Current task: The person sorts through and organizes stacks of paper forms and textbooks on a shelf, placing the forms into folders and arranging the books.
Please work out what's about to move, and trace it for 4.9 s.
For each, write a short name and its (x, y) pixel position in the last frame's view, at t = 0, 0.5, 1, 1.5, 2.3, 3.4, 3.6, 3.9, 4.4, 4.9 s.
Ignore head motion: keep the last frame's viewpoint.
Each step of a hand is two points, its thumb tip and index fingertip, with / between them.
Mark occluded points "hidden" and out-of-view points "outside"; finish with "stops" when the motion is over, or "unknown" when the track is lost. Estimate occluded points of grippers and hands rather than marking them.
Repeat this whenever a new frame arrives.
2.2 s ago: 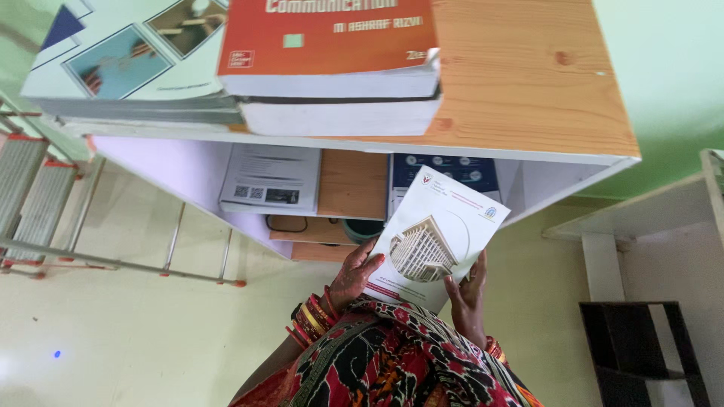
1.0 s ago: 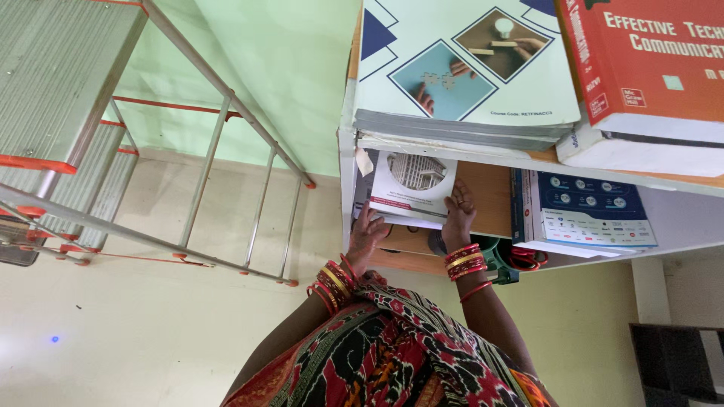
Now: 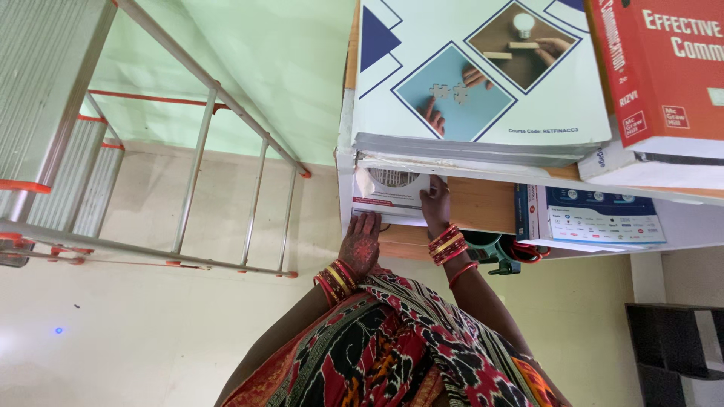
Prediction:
white book with building picture: (393, 188) (396, 181) (402, 173) (402, 173) (402, 173) (402, 173) (402, 173) (402, 173) hidden hidden
red Effective Technical Communication book: (667, 62) (667, 62) (667, 62) (667, 62) outside (557, 279) (518, 275) (473, 232) (422, 178) (409, 173)
left hand: (375, 243)/(376, 215) (377, 242)/(381, 209) (389, 252)/(395, 224) (449, 266)/(463, 239) outside (496, 329)/(475, 280) (464, 311)/(445, 273) (419, 261)/(407, 235) (386, 207)/(371, 184) (375, 203)/(363, 192)
right hand: (423, 191)/(428, 175) (416, 198)/(423, 179) (437, 272)/(441, 258) (486, 275)/(488, 255) outside (541, 330)/(531, 291) (521, 317)/(513, 279) (490, 267)/(476, 237) (444, 198)/(443, 172) (428, 188)/(427, 179)

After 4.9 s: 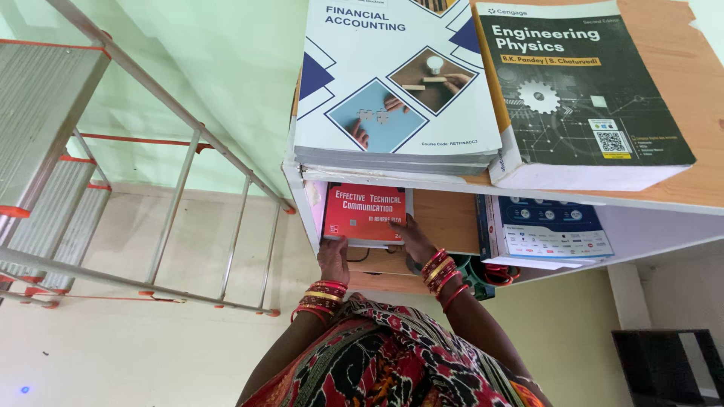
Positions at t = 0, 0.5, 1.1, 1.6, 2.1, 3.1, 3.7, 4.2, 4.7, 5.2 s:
red Effective Technical Communication book: (365, 209) (367, 209) (395, 213) (395, 213) (395, 213) (395, 213) (395, 213) (395, 213) (395, 213) hidden
dark Engineering Physics book: (579, 90) (579, 90) (579, 90) (579, 90) (605, 124) (599, 163) (582, 178) (490, 272) (416, 243) (372, 216)
left hand: (342, 239)/(332, 228) (356, 263)/(345, 242) (439, 263)/(448, 255) (544, 214)/(531, 153) (560, 259)/(545, 200) (553, 240)/(520, 194) (437, 273)/(458, 268) (437, 333)/(439, 278) (360, 270)/(367, 251) (369, 263)/(347, 241)
right hand: (391, 223)/(392, 215) (390, 235)/(398, 223) (481, 307)/(478, 284) (700, 194)/outside (691, 177)/(695, 162) (697, 236)/(706, 230) (634, 283)/(667, 252) (517, 317)/(508, 292) (451, 253)/(437, 236) (402, 208)/(404, 197)

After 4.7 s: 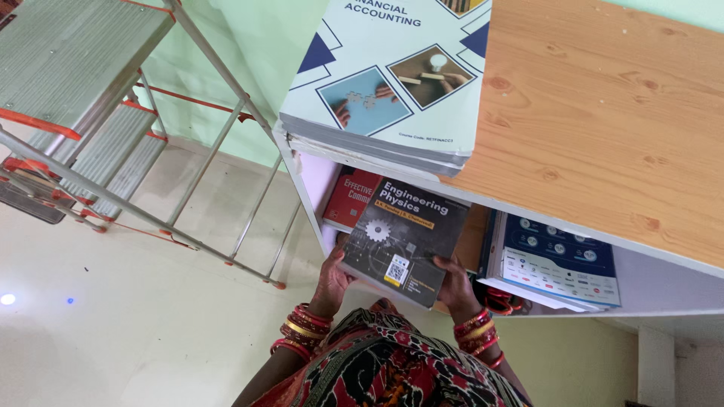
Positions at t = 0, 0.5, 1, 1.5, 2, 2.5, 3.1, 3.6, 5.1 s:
dark Engineering Physics book: (405, 241) (372, 207) (368, 204) (366, 203) (361, 201) (361, 202) (371, 205) (362, 204) (364, 203)
left hand: (340, 251)/(355, 237) (355, 250)/(342, 226) (381, 227)/(379, 215) (337, 197)/(327, 183) (340, 206)/(343, 184) (333, 204)/(327, 180) (360, 213)/(355, 214) (336, 200)/(338, 199) (333, 204)/(333, 200)
right hand: (437, 259)/(430, 241) (404, 207)/(410, 197) (418, 211)/(412, 204) (402, 256)/(399, 235) (393, 231)/(403, 217) (393, 247)/(402, 232) (363, 226)/(379, 197) (419, 243)/(413, 240) (419, 231)/(399, 230)

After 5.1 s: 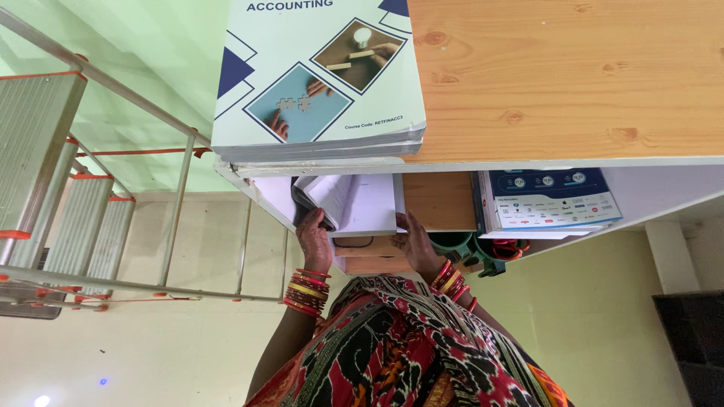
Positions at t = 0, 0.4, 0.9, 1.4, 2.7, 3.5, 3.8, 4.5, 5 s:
dark Engineering Physics book: (348, 203) (350, 202) (348, 202) (371, 215) (363, 223) (383, 223) (379, 219) (529, 205) (568, 199)
left hand: (318, 215)/(317, 211) (345, 237)/(349, 228) (331, 247)/(331, 234) (334, 246)/(326, 240) (329, 218)/(307, 193) (357, 249)/(332, 230) (358, 249)/(357, 242) (491, 224)/(477, 209) (531, 215)/(509, 222)
right hand: (411, 214)/(391, 218) (404, 196)/(390, 204) (373, 202)/(380, 193) (403, 225)/(408, 198) (407, 265)/(425, 234) (440, 231)/(421, 228) (429, 220)/(425, 217) (565, 231)/(564, 209) (601, 214)/(608, 210)

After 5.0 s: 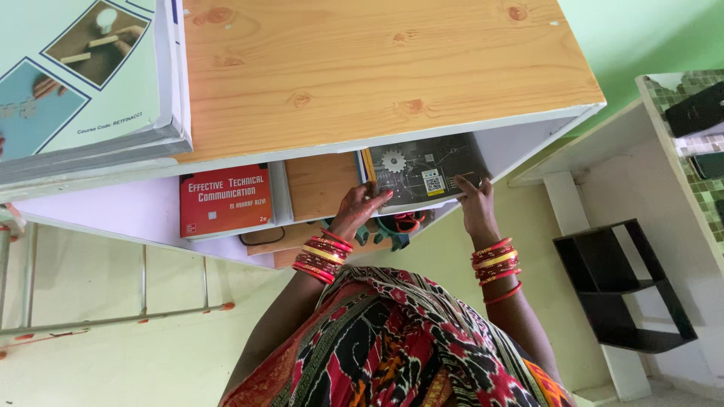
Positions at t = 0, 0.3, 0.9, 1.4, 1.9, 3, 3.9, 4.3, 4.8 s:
red Effective Technical Communication book: (226, 199) (226, 199) (238, 208) (249, 215) (251, 220) (253, 214) (256, 212) (263, 210) (296, 212)
dark Engineering Physics book: (424, 171) (421, 177) (396, 180) stops
left hand: (393, 192)/(379, 202) (383, 193)/(372, 205) (275, 220)/(243, 202) (212, 217)/(219, 214) (193, 227)/(203, 222) (189, 226)/(202, 224) (201, 228)/(210, 222) (191, 224)/(205, 215) (235, 251)/(249, 246)
right hand: (460, 179)/(468, 174) (453, 186)/(466, 185) (434, 187)/(482, 179) (328, 234)/(335, 210) (310, 244)/(315, 222) (309, 245)/(310, 228) (257, 209)/(263, 216) (265, 207)/(268, 195) (332, 229)/(340, 210)

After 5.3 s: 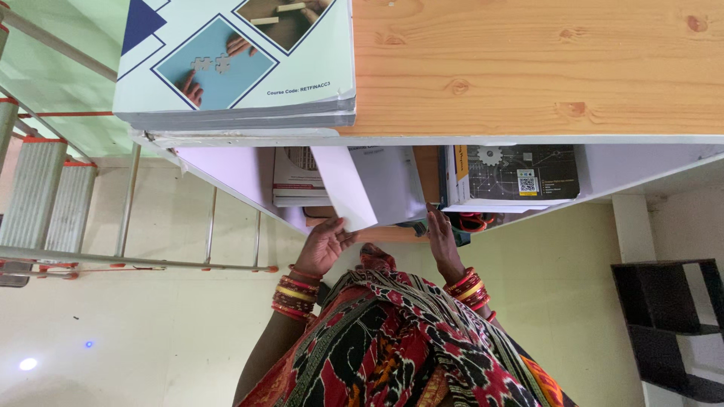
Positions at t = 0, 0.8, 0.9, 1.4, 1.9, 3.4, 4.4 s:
red Effective Technical Communication book: (368, 187) (346, 197) (344, 199) (344, 208) (367, 196) (342, 201) (358, 192)
left hand: (339, 224)/(349, 219) (298, 231)/(296, 208) (294, 234)/(301, 216) (292, 238)/(308, 226) (341, 218)/(341, 217) (287, 217)/(284, 223) (320, 213)/(320, 208)
right hand: (431, 214)/(428, 205) (401, 206)/(414, 196) (407, 207)/(424, 205) (417, 216)/(421, 217) (338, 244)/(344, 234) (413, 214)/(425, 214) (337, 243)/(343, 240)

